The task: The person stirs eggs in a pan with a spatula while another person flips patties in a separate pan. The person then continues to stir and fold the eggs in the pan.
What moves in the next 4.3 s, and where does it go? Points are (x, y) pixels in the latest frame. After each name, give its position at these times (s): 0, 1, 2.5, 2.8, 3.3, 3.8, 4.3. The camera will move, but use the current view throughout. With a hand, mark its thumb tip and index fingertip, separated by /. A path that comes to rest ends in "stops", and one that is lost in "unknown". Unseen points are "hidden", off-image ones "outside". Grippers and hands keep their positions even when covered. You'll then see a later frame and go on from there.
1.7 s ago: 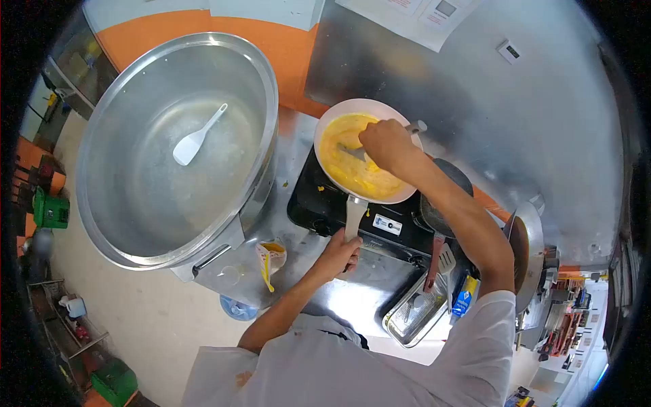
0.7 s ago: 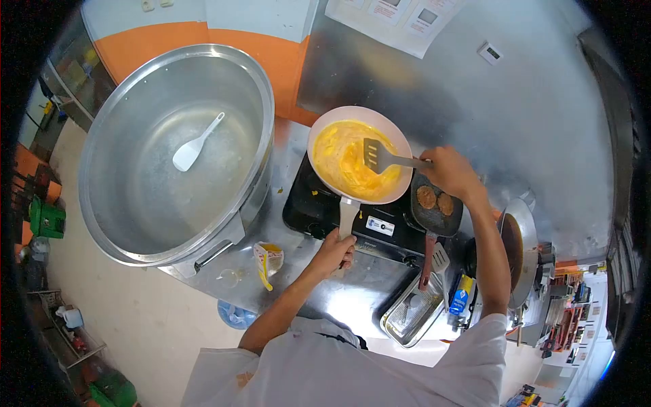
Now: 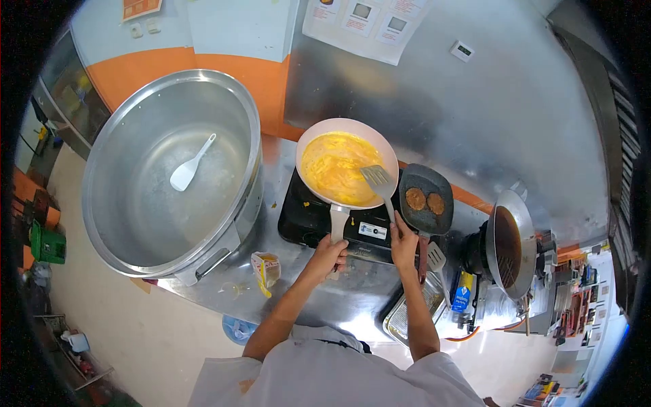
grey slotted spatula: (386, 195) (391, 159) (342, 138) (330, 141) (316, 154) (319, 163) (371, 166)
right hand: (395, 224)/(399, 213) (398, 172)/(399, 172) (362, 138)/(359, 135) (350, 132)/(346, 129) (325, 145)/(326, 138) (338, 188)/(343, 185) (364, 173)/(367, 171)

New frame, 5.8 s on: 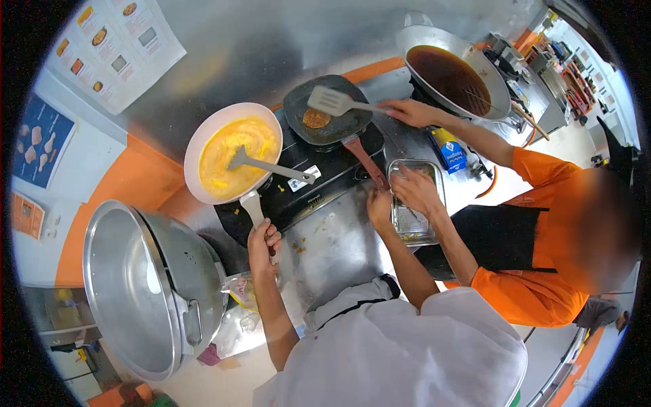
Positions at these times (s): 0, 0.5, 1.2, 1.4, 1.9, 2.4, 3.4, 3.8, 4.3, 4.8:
grey slotted spatula: (264, 166) (264, 166) (264, 166) (264, 166) (249, 159) (249, 160) (249, 138) (273, 151) (274, 149) (233, 134)
right hand: (373, 188)/(376, 183) (375, 163)/(373, 164) (354, 207)/(356, 195) (304, 197)/(301, 185) (267, 168)/(259, 152) (354, 198)/(362, 182) (280, 143)/(274, 135) (309, 171)/(303, 158) (308, 166)/(303, 154) (234, 127)/(240, 121)

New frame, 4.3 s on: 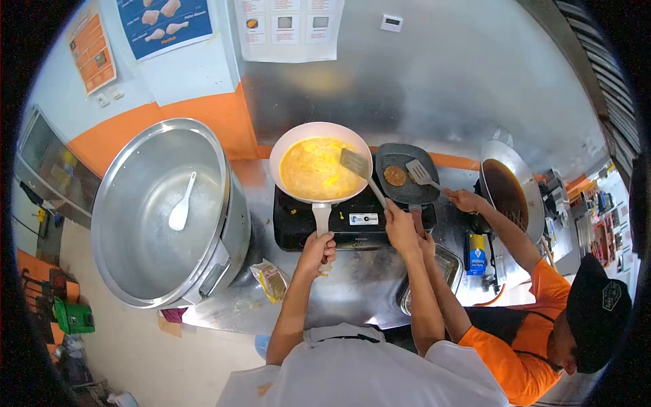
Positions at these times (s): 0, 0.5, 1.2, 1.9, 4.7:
grey slotted spatula: (371, 183) (356, 152) (347, 151) hidden (293, 135)
right hand: (389, 211)/(389, 200) (362, 148)/(366, 147) (348, 150)/(352, 148) (346, 135)/(351, 137) (307, 124)/(310, 121)

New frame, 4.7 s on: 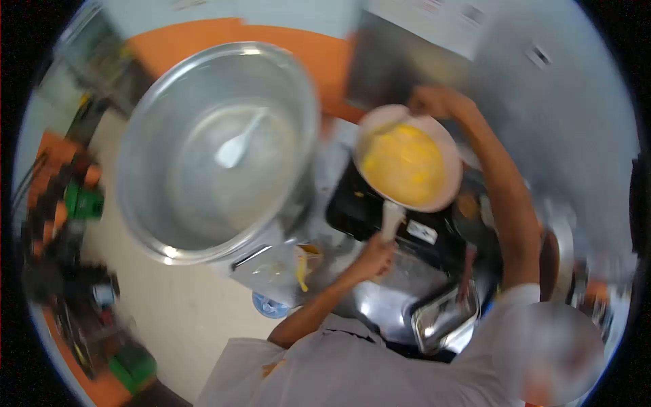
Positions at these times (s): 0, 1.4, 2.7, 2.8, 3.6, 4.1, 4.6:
grey slotted spatula: (399, 119) (427, 181) (437, 211) (434, 209) (441, 149) (448, 210) (426, 175)
right hand: (420, 115)/(423, 113) (430, 188)/(428, 187) (457, 230)/(456, 227) (446, 228)/(446, 224) (459, 161)/(459, 160) (465, 226)/(465, 225) (432, 197)/(432, 195)

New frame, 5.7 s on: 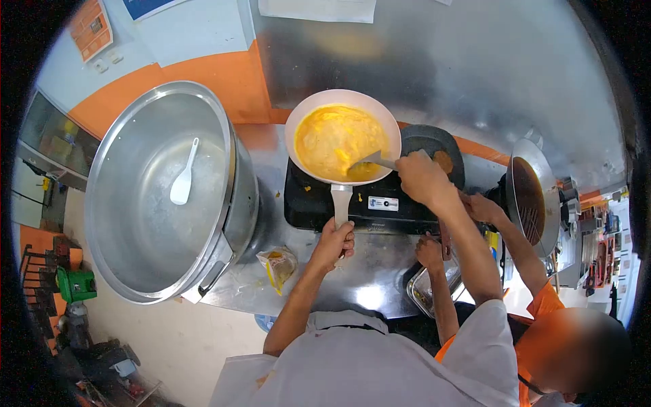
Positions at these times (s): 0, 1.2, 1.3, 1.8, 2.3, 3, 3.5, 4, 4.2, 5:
grey slotted spatula: (386, 163) (392, 121) (394, 140) (359, 181) (319, 150) (345, 122) (393, 140) (391, 129) (381, 125) (338, 100)
right hand: (409, 173)/(409, 172) (424, 133)/(424, 135) (427, 147)/(425, 149) (383, 196)/(381, 193) (333, 178)/(334, 175) (343, 132)/(347, 134) (397, 143)/(410, 156) (393, 149)/(393, 134) (383, 132)/(380, 113) (368, 102)/(353, 98)

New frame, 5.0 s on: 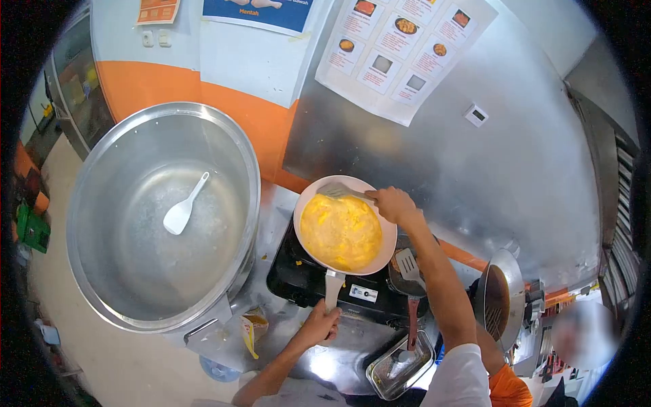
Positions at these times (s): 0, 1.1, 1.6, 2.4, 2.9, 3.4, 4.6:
grey slotted spatula: (357, 193) (427, 227) (439, 224) (423, 227) (410, 220) (403, 212) (349, 196)
right hand: (384, 204)/(371, 195) (443, 244)/(438, 235) (451, 243)/(447, 232) (441, 247)/(437, 241) (430, 235)/(425, 228) (415, 222)/(417, 222) (372, 201)/(366, 196)

